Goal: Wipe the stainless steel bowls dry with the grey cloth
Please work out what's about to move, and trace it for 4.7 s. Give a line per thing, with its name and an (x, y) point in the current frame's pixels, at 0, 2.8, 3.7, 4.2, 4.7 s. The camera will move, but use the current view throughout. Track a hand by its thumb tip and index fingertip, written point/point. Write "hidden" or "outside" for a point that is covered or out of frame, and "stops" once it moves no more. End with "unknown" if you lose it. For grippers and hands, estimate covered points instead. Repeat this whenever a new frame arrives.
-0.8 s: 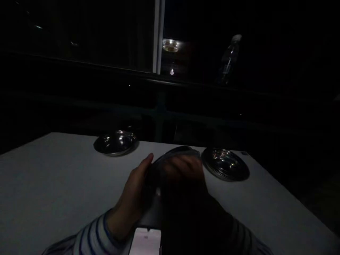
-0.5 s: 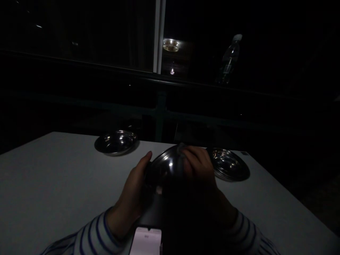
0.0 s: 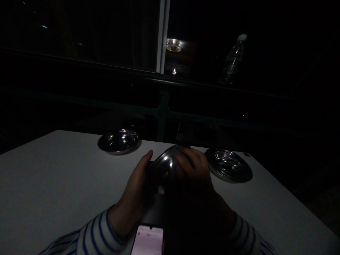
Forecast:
stainless steel bowl: (168, 170) (167, 166) (168, 158) (168, 165) (171, 166)
grey cloth: (182, 159) (181, 157) (171, 161) (180, 155) (187, 151)
left hand: (154, 153)/(160, 170) (153, 151)/(162, 157) (157, 151)/(163, 152) (157, 153)/(163, 159) (155, 150)/(160, 154)
right hand: (175, 168)/(172, 156) (177, 168)/(171, 157) (166, 175)/(160, 164) (173, 170)/(170, 157) (183, 163)/(178, 151)

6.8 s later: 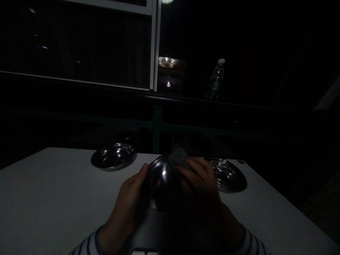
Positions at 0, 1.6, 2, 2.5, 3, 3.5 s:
stainless steel bowl: (165, 182) (162, 189) (164, 179) (166, 178) (164, 183) (161, 187)
grey cloth: (180, 160) (177, 168) (169, 177) (171, 179) (172, 184) (179, 165)
left hand: (150, 166)/(159, 173) (149, 168)/(152, 186) (148, 168)/(150, 184) (146, 167)/(150, 184) unknown
right hand: (184, 177)/(177, 168) (172, 183)/(165, 169) (146, 215)/(140, 196) (149, 210)/(141, 194) (148, 214)/(140, 197) (176, 178)/(169, 164)

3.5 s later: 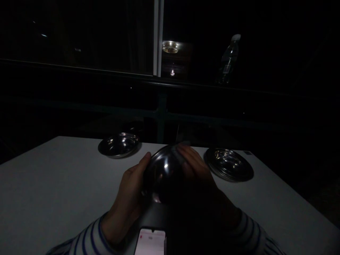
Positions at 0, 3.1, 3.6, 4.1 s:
stainless steel bowl: (166, 174) hidden (161, 202) (163, 197)
grey cloth: (184, 153) (193, 209) (189, 213) (181, 211)
right hand: (181, 166)/(174, 153) (174, 249)/(159, 233) outside/(153, 239) (164, 250)/(146, 238)

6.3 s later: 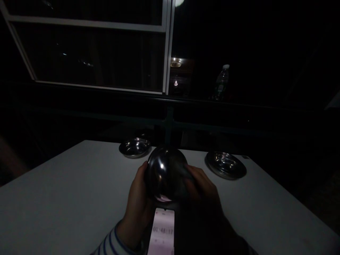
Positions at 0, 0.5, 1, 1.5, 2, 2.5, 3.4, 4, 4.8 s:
stainless steel bowl: (167, 174) (163, 169) (161, 171) (162, 172) (161, 173) (162, 175) (163, 174) (163, 174) (159, 172)
grey cloth: (187, 178) (188, 169) (175, 162) (182, 170) (186, 167) (184, 173) (185, 166) (185, 172) (182, 181)
left hand: (152, 163)/(160, 167) (149, 163)/(152, 160) (148, 166)/(156, 166) (147, 167)/(153, 168) (147, 167)/(153, 168) (148, 168)/(155, 167) (149, 168)/(155, 167) (148, 169)/(154, 168) (145, 171)/(151, 167)
right hand: (185, 179)/(179, 168) (188, 159)/(183, 155) (170, 170)/(164, 160) (162, 175)/(157, 168) (164, 175)/(158, 167) (163, 175)/(157, 168) (162, 175)/(159, 166) (162, 180)/(156, 172) (163, 186)/(149, 179)

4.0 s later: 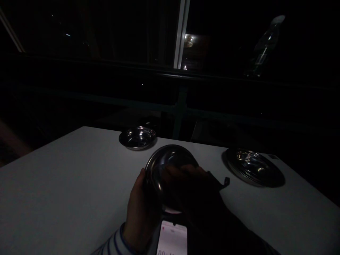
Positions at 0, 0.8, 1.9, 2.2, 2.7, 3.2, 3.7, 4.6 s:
stainless steel bowl: (172, 178) (166, 174) (162, 170) (158, 168) (155, 168) (158, 167) (153, 164) (165, 171)
grey cloth: (205, 181) (200, 192) (194, 187) (190, 187) (187, 192) (188, 188) stops
left hand: (151, 169)/(159, 168) (147, 171)/(155, 166) (138, 169)/(148, 165) (136, 168)/(145, 162) (136, 170)/(146, 162) (132, 170)/(141, 161) (129, 170)/(138, 161) (139, 173)/(147, 165)
right hand: (171, 189)/(162, 176) (171, 196)/(152, 185) (163, 199)/(145, 187) (165, 196)/(146, 186) (156, 202)/(146, 188) (156, 205)/(142, 193) (160, 203)/(142, 192) (159, 200)/(147, 184)

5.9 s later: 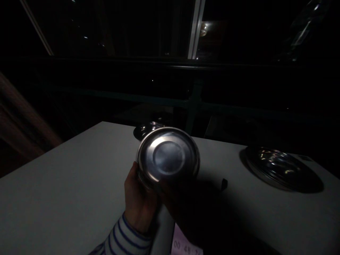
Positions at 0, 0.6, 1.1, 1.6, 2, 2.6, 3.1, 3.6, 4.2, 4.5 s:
grey cloth: (202, 190) (203, 183) (202, 182) (203, 181) (202, 178) (194, 167) (184, 170) (192, 161) (188, 164) (194, 161)
right hand: (173, 205)/(165, 188) (175, 196)/(164, 181) (179, 189)/(169, 174) (184, 187)/(173, 174) (186, 187)/(176, 171) (190, 181)/(183, 164) (193, 180)/(182, 164) (190, 175)/(182, 160) (196, 181)/(184, 164) (195, 179)/(187, 161)

